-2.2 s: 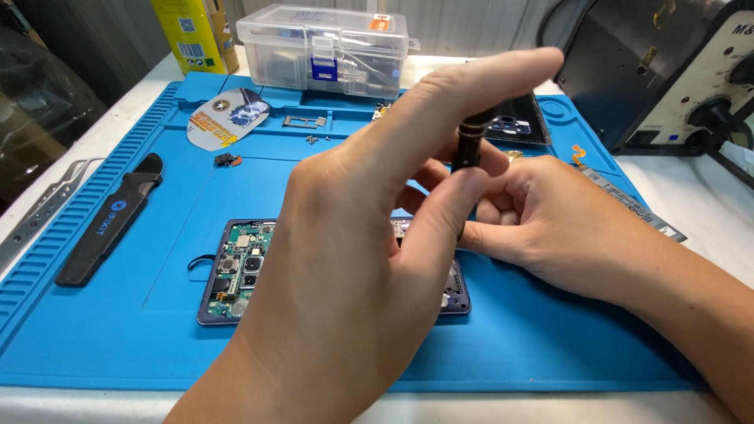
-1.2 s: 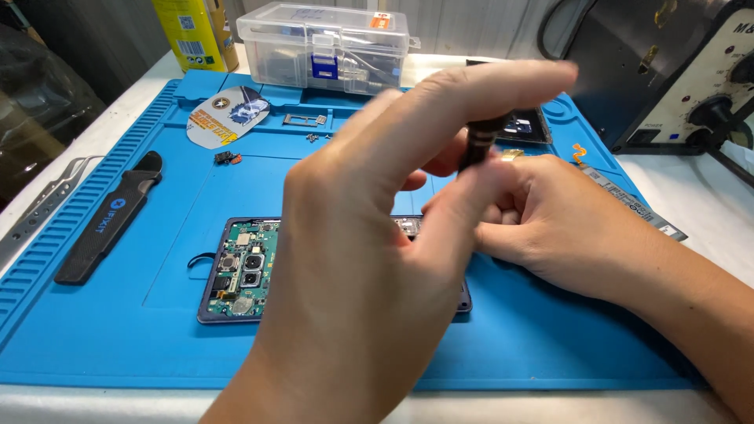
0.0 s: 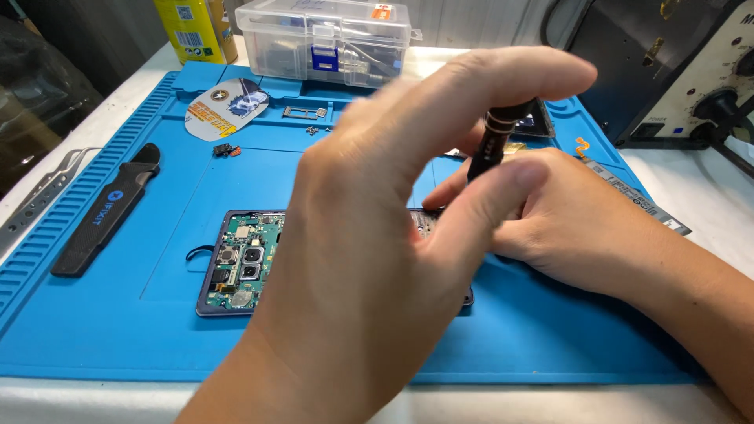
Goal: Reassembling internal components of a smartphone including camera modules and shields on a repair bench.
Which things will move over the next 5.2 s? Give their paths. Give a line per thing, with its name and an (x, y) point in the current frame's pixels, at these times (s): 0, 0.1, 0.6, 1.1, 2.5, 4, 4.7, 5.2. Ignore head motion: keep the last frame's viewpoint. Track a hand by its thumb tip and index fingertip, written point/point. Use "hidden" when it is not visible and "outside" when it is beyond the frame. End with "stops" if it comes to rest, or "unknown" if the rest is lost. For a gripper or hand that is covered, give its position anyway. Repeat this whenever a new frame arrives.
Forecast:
black precision screwdriver: (487, 157) (500, 134) (498, 150) (502, 155) (265, 66) (346, 155) (346, 161) (337, 129)
tiny screw: hidden hidden hidden hidden (328, 128) (450, 190) (450, 194) (431, 200)
left hand: (421, 127)/(382, 62) (423, 140)/(383, 75) (425, 134)/(383, 67) (438, 125)/(394, 54) (279, 65)/(249, 31) (351, 167)/(319, 122) (362, 160)/(320, 125) (360, 234)/(317, 182)
right hand: (463, 232)/(453, 223) (462, 228)/(458, 201) (464, 234)/(443, 209) (457, 232)/(466, 235) (444, 233)/(432, 216) (452, 210)/(452, 209) (451, 215)/(452, 210) (452, 225)/(434, 203)

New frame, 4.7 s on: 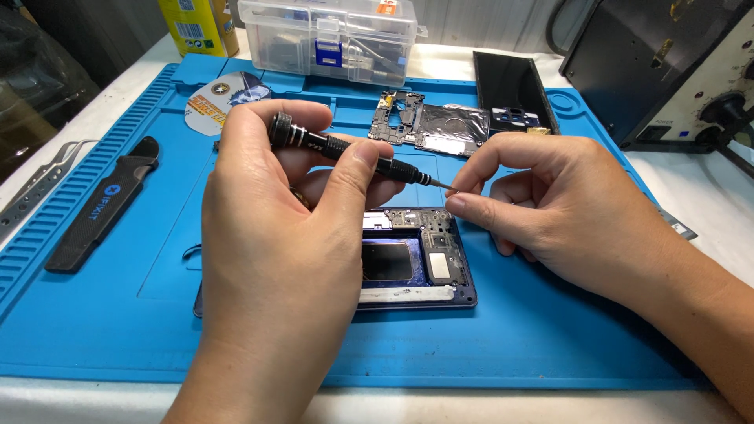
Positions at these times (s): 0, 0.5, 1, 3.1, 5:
black precision screwdriver: (351, 153) (343, 120) hidden hidden hidden
tiny screw: (456, 190) (438, 194) hidden hidden hidden
left hand: (367, 153)/(325, 116) (365, 228)/(322, 175) unknown
right hand: (456, 212)/(456, 207) (456, 222)/(438, 199) (468, 223)/(457, 227) (472, 232)/(477, 201) (480, 244)/(471, 227)

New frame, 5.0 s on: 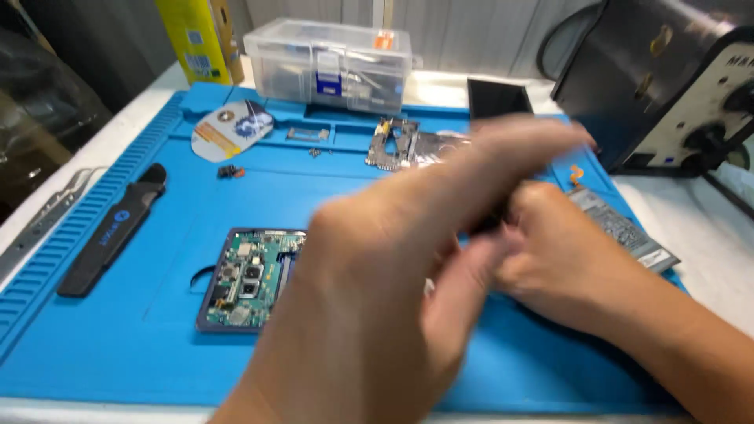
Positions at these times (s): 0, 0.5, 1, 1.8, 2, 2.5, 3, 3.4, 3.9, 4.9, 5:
black precision screwdriver: hidden hidden (108, 197) (283, 94) (312, 93) (246, 108) (132, 135) (129, 133) (101, 185) (135, 225) (139, 239)
opened blue smartphone: (277, 279) (277, 279) (339, 286) (346, 291) (355, 289) (316, 295) stops
black board shield with wireless charging coil: (416, 146) (416, 146) (416, 146) (416, 146) (416, 146) (416, 146) (409, 141) (402, 136) (334, 225) (303, 281) (304, 282)
small curved black flex cable: (201, 273) (201, 273) (229, 221) (313, 183) (331, 175) (307, 178) stops
right hand: (472, 264)/(463, 248) (424, 342)/(386, 204) (454, 335)/(400, 219) (448, 340)/(400, 232) (446, 336)/(404, 234) (437, 276)/(412, 206) (414, 176)/(416, 106) (418, 163)/(402, 95) (353, 260)/(311, 172) (328, 321)/(293, 250) (330, 323)/(294, 250)

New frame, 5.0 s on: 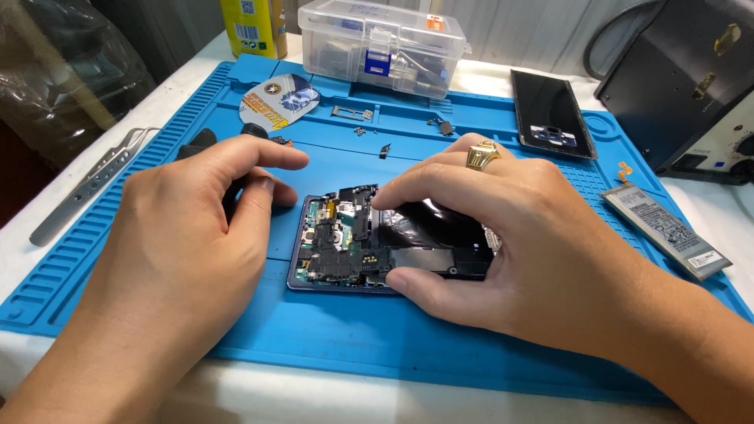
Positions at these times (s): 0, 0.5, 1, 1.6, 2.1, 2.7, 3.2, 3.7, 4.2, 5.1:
black precision screwdriver: (234, 188) (239, 189) (237, 190) (257, 160) (216, 185) (194, 195) (189, 205) (195, 206) (230, 153) (264, 145)
black board shield with wireless charging coil: (396, 238) (392, 240) (388, 243) (388, 246) (376, 198) (397, 221) (386, 244) (385, 248) (386, 248) (379, 248)
left hand: (260, 187)/(298, 166) (263, 187)/(306, 167) (264, 190)/(308, 171) (295, 204)/(317, 192) (299, 197)/(290, 187) (262, 210)/(282, 204) (240, 222)/(280, 224) (258, 219)/(296, 211) (282, 215)/(298, 200) (301, 215)/(305, 212)
right hand: (407, 282)/(382, 210) (408, 280)/(381, 214) (396, 287)/(375, 228) (396, 291)/(372, 242) (408, 266)/(402, 156) (426, 266)/(398, 212) (411, 285)/(375, 235) (412, 285)/(377, 238) (405, 286)/(374, 241) (386, 307)/(360, 220)

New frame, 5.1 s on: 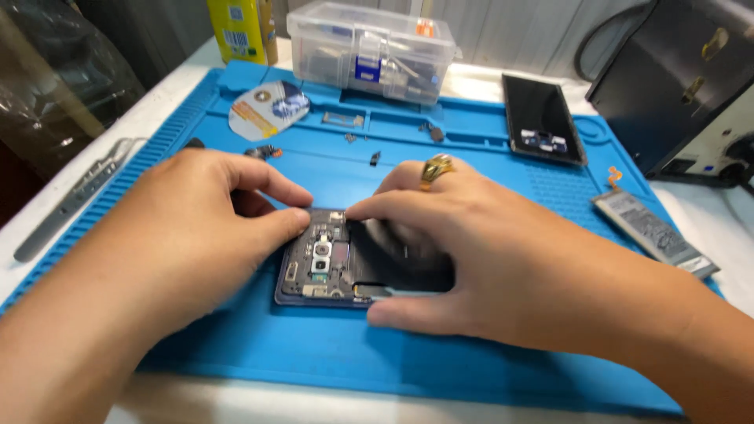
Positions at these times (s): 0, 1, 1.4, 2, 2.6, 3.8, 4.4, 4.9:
black precision screwdriver: (256, 154) (253, 153) (258, 154) (217, 214) (253, 217) hidden hidden (228, 238)
opened blue smartphone: (398, 265) (403, 266) (416, 280) (412, 263) (444, 282) (407, 260) (403, 251) (406, 257)
black board shield with wireless charging coil: (371, 256) (364, 237) (384, 254) (383, 235) (412, 250) (382, 221) (375, 216) (368, 226)
left hand: (293, 224)/(298, 221) (306, 204)/(294, 232) (316, 189)/(309, 218) (291, 215)/(310, 186) (318, 211)/(346, 217) (287, 183)/(335, 200) (268, 182)/(310, 197) (267, 211)/(284, 234)
right hand: (379, 315)/(352, 229) (359, 293)/(327, 205) (379, 194)/(350, 213) (372, 173)/(342, 188) (371, 161)/(359, 199) (377, 128)/(352, 166) (377, 156)/(348, 179) (375, 256)/(363, 203)

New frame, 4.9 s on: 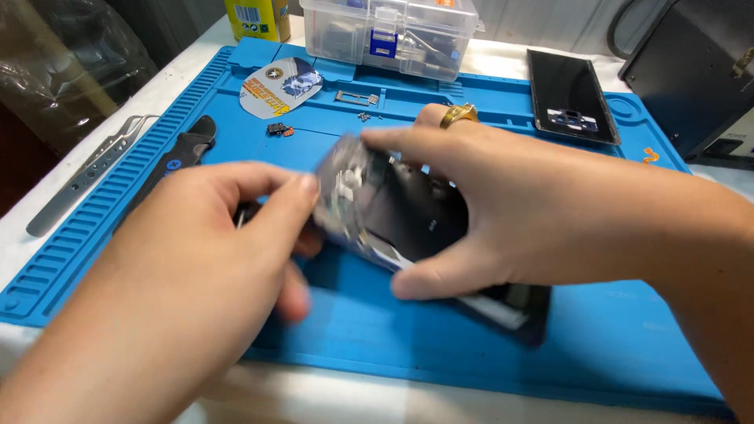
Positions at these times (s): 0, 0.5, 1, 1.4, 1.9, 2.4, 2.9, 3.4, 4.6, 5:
black precision screwdriver: (244, 216) (212, 187) (225, 200) (327, 142) (323, 143) (311, 130) (249, 151) (267, 126) (202, 187) (216, 187)
black board shield with wireless charging coil: (389, 206) (398, 225) (405, 222) (406, 224) (409, 227) (389, 174) (410, 122) (421, 124) (420, 192) (405, 223)
left hand: (285, 187)/(301, 212) (261, 210)/(277, 221) (278, 221)/(294, 221) (398, 287)/(371, 161) (400, 290)/(369, 162) (400, 274)/(368, 147) (306, 142)/(319, 158) (318, 121)/(334, 157) (237, 173)/(293, 165) (243, 183)/(296, 175)
right hand: (398, 237)/(383, 182) (428, 288)/(412, 189) (436, 292)/(423, 182) (497, 303)/(446, 201) (525, 250)/(458, 212) (499, 164)/(474, 146) (504, 135)/(489, 139) (525, 122)/(499, 147) (477, 234)/(450, 171) (452, 268)/(427, 202)

